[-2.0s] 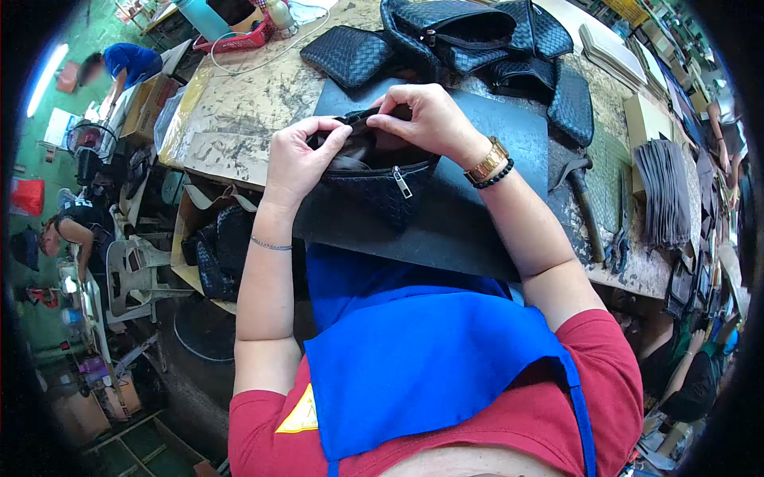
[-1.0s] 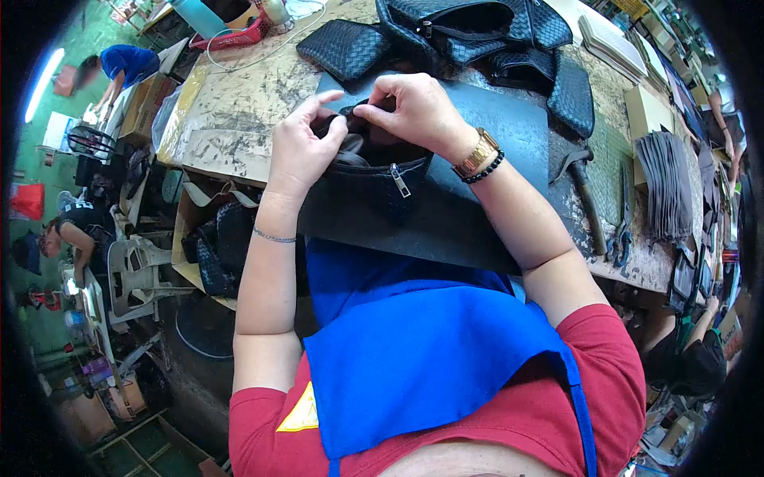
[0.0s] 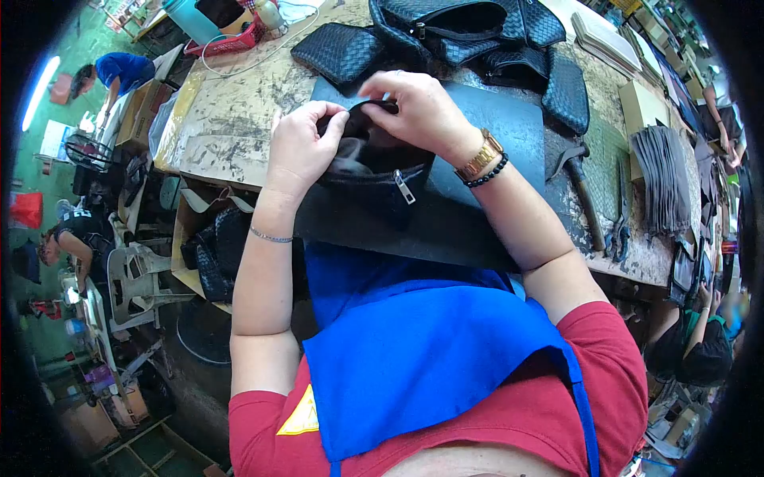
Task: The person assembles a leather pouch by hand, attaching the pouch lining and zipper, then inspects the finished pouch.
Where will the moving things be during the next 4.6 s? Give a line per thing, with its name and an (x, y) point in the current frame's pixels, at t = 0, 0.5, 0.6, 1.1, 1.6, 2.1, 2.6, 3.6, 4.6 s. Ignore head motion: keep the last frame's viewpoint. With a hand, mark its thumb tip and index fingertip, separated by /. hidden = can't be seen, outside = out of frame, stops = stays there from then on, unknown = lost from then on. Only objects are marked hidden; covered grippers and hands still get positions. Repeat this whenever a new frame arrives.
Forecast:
black woven leather zip pouch with brown lining: (375, 167) (389, 154) (391, 154) (390, 156) (387, 158) (385, 156) (383, 158) (379, 158) (415, 155)
left hand: (343, 114)/(340, 114) (427, 357)/(442, 305) (429, 353)/(443, 301) (359, 204)/(339, 165) (363, 198)/(335, 156) (373, 196)/(336, 144) (364, 196)/(319, 137) (350, 197)/(287, 110) (419, 222)/(368, 145)
right hand: (369, 108)/(375, 99) (399, 96)/(402, 90) (401, 97)/(405, 90) (399, 100)/(401, 91) (393, 102)/(396, 94) (391, 103)/(394, 94) (389, 104)/(394, 95) (385, 112)/(392, 96) (419, 115)/(391, 95)

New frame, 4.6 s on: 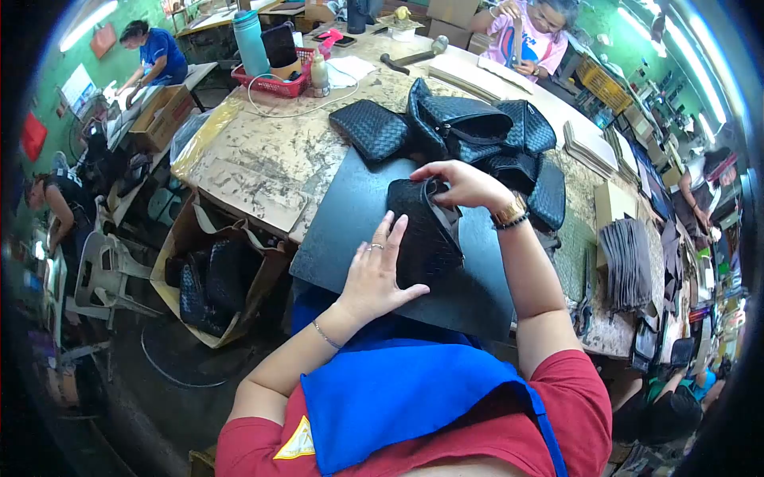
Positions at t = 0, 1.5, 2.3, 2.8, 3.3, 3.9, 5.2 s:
black woven leather zip pouch with brown lining: (424, 233) (390, 209) (387, 214) (392, 229) (394, 227) (394, 232) (395, 249)
left hand: (421, 285)/(398, 216) (402, 177)/(397, 171) (399, 193)/(389, 187) (385, 198)/(382, 195) (386, 199)/(379, 197) (389, 195)/(382, 194) (387, 211)/(379, 212)
right hand: (433, 201)/(415, 180) (425, 183)/(425, 174) (432, 187)/(434, 190) (440, 207)/(437, 208) (436, 207)/(436, 207) (427, 203)/(425, 200) (425, 222)/(427, 219)

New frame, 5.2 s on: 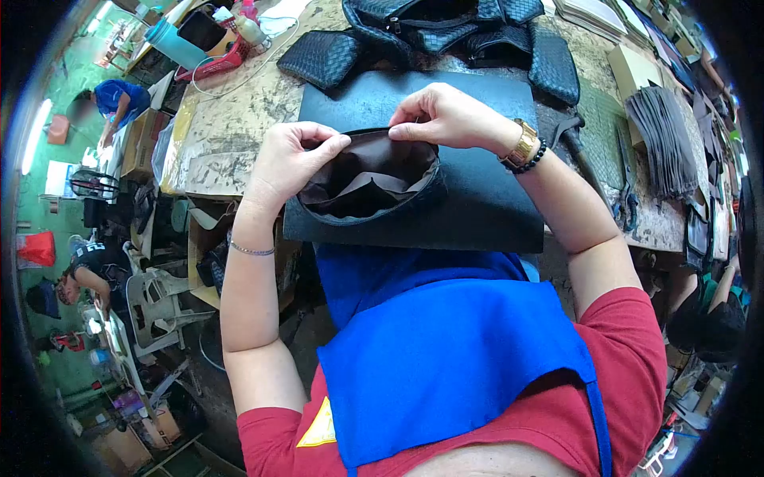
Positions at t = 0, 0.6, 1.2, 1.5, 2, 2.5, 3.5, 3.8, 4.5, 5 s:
black woven leather zip pouch with brown lining: (370, 179) (374, 186) (378, 172) (381, 173) (383, 173) (383, 173) (375, 148) (360, 154) stops
left hand: (343, 141)/(338, 145) (350, 144)/(344, 147) (333, 143)/(327, 145) (336, 143)/(330, 142) (341, 148)/(336, 137) (336, 145)/(328, 143) (344, 170)/(333, 134) (316, 175)/(340, 153) (311, 180)/(338, 157) (310, 184)/(335, 165)
right hand: (394, 137)/(399, 131) (376, 137)/(379, 133) (381, 127)/(379, 128) (376, 132)/(382, 129) (371, 133)/(370, 127) (369, 134)/(371, 126) (399, 100)/(399, 66) (497, 237)/(482, 205) unknown

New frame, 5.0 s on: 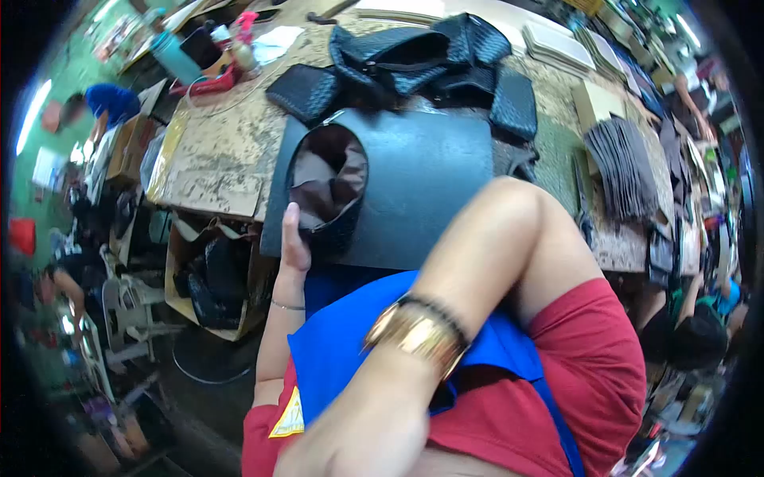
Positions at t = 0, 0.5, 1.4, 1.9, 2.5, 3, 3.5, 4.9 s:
black woven leather zip pouch with brown lining: (327, 186) (327, 188) (333, 189) (341, 142) (332, 156) (325, 160) (324, 167) (346, 149)
left hand: (287, 206)/(310, 191) (290, 211)/(308, 195) (297, 213)/(311, 197) (300, 215)/(311, 201) (305, 145)/(300, 123) (288, 139)/(284, 122) (285, 131)/(296, 130) (331, 121)/(324, 117)
right hand: outside outside outside (216, 331)/(172, 280) (359, 127)/(352, 123) (318, 140)/(308, 122) (317, 157)/(316, 137) (377, 118)/(377, 114)

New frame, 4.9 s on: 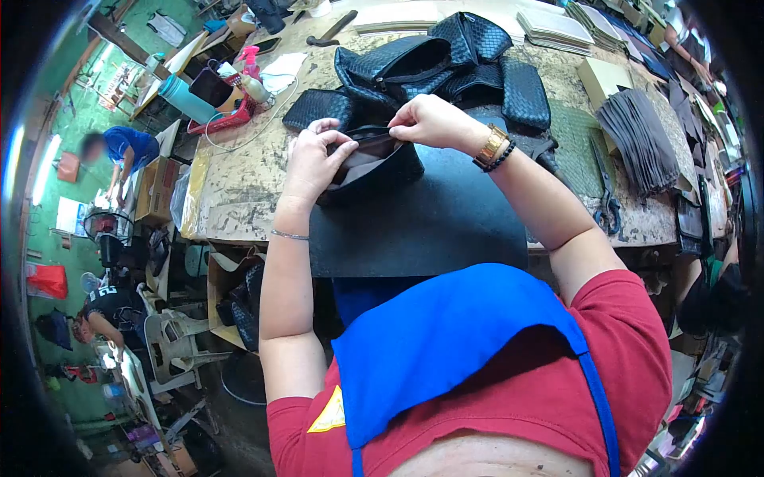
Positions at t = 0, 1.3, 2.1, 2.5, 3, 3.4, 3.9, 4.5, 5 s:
black woven leather zip pouch with brown lining: (370, 167) (370, 188) (373, 215) (380, 215) (385, 216) (389, 215) (393, 214) stops
left hand: (352, 142)/(345, 139) (361, 162)/(357, 160) (357, 183)/(352, 181) (352, 185)/(347, 183) (355, 186)/(351, 181) (350, 189)/(347, 185) (350, 189)/(341, 182) (351, 198)/(352, 190) (352, 182)/(348, 180)
right hand: (395, 133)/(394, 128) (399, 157)/(402, 160) (395, 184)/(397, 183) (395, 183)/(398, 184) (385, 182)/(390, 180) (377, 183)/(382, 180) (371, 183)/(375, 178) stops

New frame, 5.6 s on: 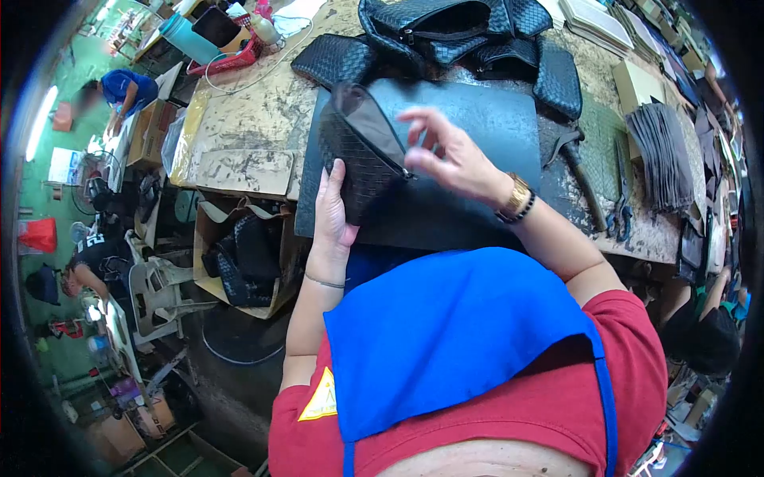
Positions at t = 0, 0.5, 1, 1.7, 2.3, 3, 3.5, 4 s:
black woven leather zip pouch with brown lining: (363, 153) (360, 155) (361, 148) (188, 235) (221, 266) hidden hidden hidden
black woven leather pouch: (333, 60) (333, 60) (333, 60) (333, 60) (333, 60) (339, 141) (353, 191) (362, 187)
left hand: (335, 160)/(350, 152) (379, 196)/(345, 159) (364, 201)/(368, 174) (161, 301)/(163, 292) (219, 257)/(212, 265) (300, 128)/(276, 109) (322, 134)/(318, 113) (320, 137)/(320, 124)
right hand: (402, 156)/(400, 122) (396, 178)/(391, 166) (389, 196)/(385, 194) (389, 201)/(374, 183) (355, 100)/(356, 72) (355, 209)/(338, 188) (338, 128)/(332, 117) (352, 142)/(343, 131)

